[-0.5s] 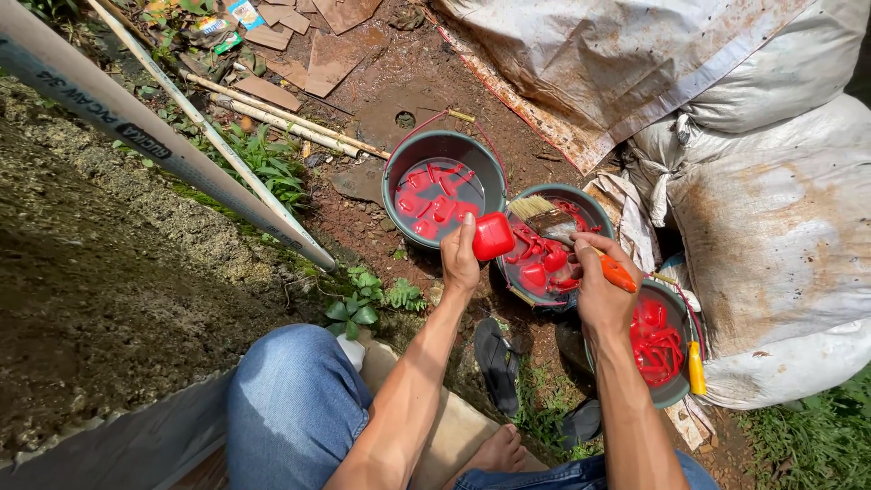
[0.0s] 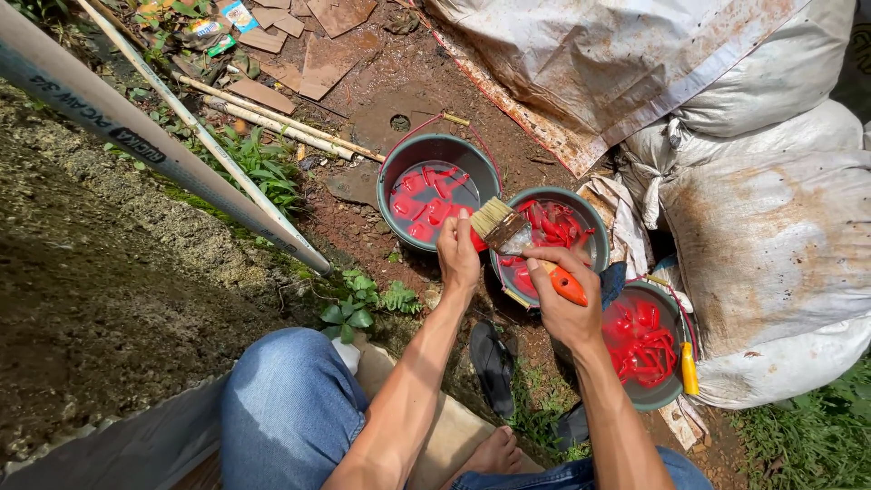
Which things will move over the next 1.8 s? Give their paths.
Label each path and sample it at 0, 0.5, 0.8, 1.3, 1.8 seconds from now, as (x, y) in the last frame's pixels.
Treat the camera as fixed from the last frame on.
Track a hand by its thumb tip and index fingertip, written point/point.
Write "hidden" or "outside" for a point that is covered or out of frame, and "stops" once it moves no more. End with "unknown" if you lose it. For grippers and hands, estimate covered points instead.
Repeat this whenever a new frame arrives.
paintbrush with orange handle: (525, 248) (563, 236) (542, 257) (519, 246) (516, 251)
left hand: (461, 213)/(468, 238) (469, 209)/(475, 210) (459, 208)/(471, 213) (457, 205)/(469, 212) (463, 212)/(470, 228)
right hand: (533, 263)/(526, 253) (568, 248)/(564, 235) (547, 267)/(541, 257) (530, 262)/(524, 249) (522, 266)/(515, 259)

